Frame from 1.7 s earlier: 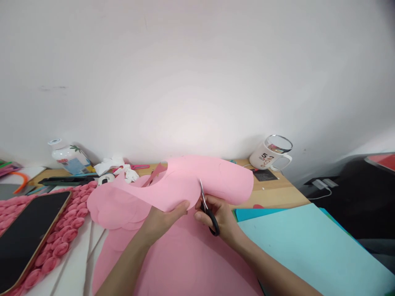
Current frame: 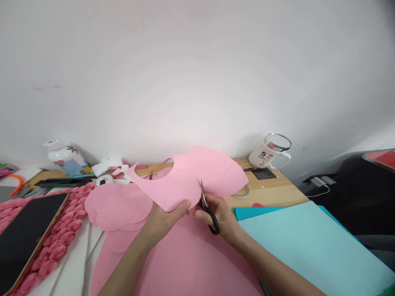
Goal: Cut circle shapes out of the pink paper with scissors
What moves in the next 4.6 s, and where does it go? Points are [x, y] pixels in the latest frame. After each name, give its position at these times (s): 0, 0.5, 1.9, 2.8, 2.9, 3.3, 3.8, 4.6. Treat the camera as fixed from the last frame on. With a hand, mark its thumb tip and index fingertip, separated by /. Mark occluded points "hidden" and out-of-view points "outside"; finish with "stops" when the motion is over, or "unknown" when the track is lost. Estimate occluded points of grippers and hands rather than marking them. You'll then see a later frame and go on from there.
pink paper sheet with round cutouts: [194, 175] [194, 174] [200, 171] [200, 172] [201, 171] [198, 175] stops
left hand: [190, 201]/[186, 204] [189, 201]/[187, 200] [191, 198]/[191, 194] [190, 199]/[189, 199] [190, 199]/[189, 197] [192, 199]/[187, 194] [191, 199]/[187, 193] [189, 200]/[185, 190]

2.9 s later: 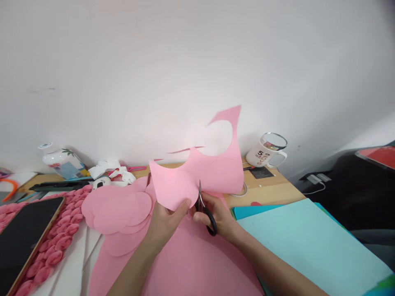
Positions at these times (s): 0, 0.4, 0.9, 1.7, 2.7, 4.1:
left hand: [189, 200]/[187, 198] [190, 200]/[185, 194] [189, 200]/[186, 194] [188, 201]/[183, 190] [186, 200]/[180, 207] [191, 202]/[189, 197]

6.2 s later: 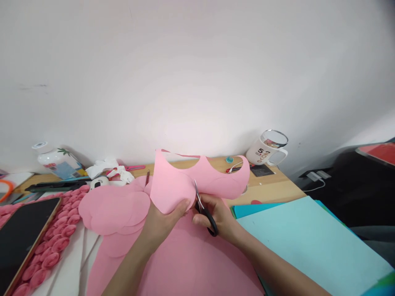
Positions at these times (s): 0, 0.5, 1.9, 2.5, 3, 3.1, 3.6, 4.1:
pink paper sheet with round cutouts: [199, 177] [199, 178] [199, 177] [200, 179] [202, 181] stops
left hand: [186, 199]/[183, 200] [189, 201]/[182, 187] [187, 200]/[182, 185] [187, 200]/[184, 203] [189, 201]/[185, 198] [190, 202]/[187, 199] [189, 202]/[185, 196] [188, 202]/[185, 194]

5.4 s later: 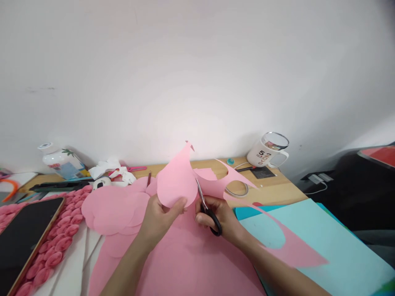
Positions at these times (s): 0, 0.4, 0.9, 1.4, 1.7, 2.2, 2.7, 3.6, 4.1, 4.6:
black-handled scissors: [207, 211] [203, 214] [205, 213] [205, 212] [205, 212] [206, 212] [206, 212] hidden hidden [210, 233]
pink paper sheet with round cutouts: [213, 187] [212, 191] [214, 193] [213, 193] [214, 193] [215, 194] [218, 195] [228, 216] [228, 237] [194, 228]
left hand: [187, 199]/[184, 209] [189, 198]/[186, 213] [191, 202]/[189, 210] [191, 202]/[190, 214] [191, 202]/[190, 212] [192, 205]/[190, 214] [191, 204]/[189, 211] [189, 202]/[185, 209] [187, 200]/[182, 212] [174, 187]/[173, 209]

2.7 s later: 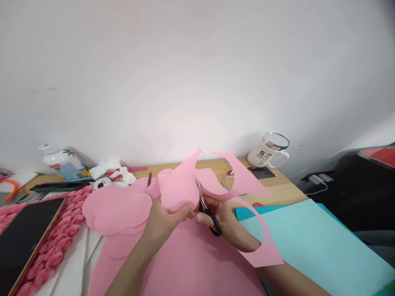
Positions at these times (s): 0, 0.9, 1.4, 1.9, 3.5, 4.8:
black-handled scissors: [207, 212] hidden hidden [211, 233] [206, 212] [207, 212]
pink paper sheet with round cutouts: [218, 196] [229, 216] [229, 237] [195, 228] [189, 240] [189, 240]
left hand: [192, 204]/[190, 211] [190, 202]/[186, 210] [188, 200]/[183, 212] [175, 188]/[173, 209] [192, 196]/[188, 205] [190, 199]/[188, 205]

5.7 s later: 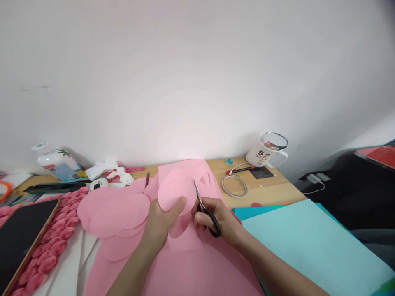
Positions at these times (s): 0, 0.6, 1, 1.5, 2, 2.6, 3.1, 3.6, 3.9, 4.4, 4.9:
left hand: [187, 198]/[185, 203] [184, 197]/[182, 206] [189, 199]/[183, 220] [191, 203]/[184, 220] [189, 202]/[182, 218] [188, 200]/[179, 219] [189, 199]/[182, 223] [190, 203]/[181, 224] [190, 203]/[181, 221] stops

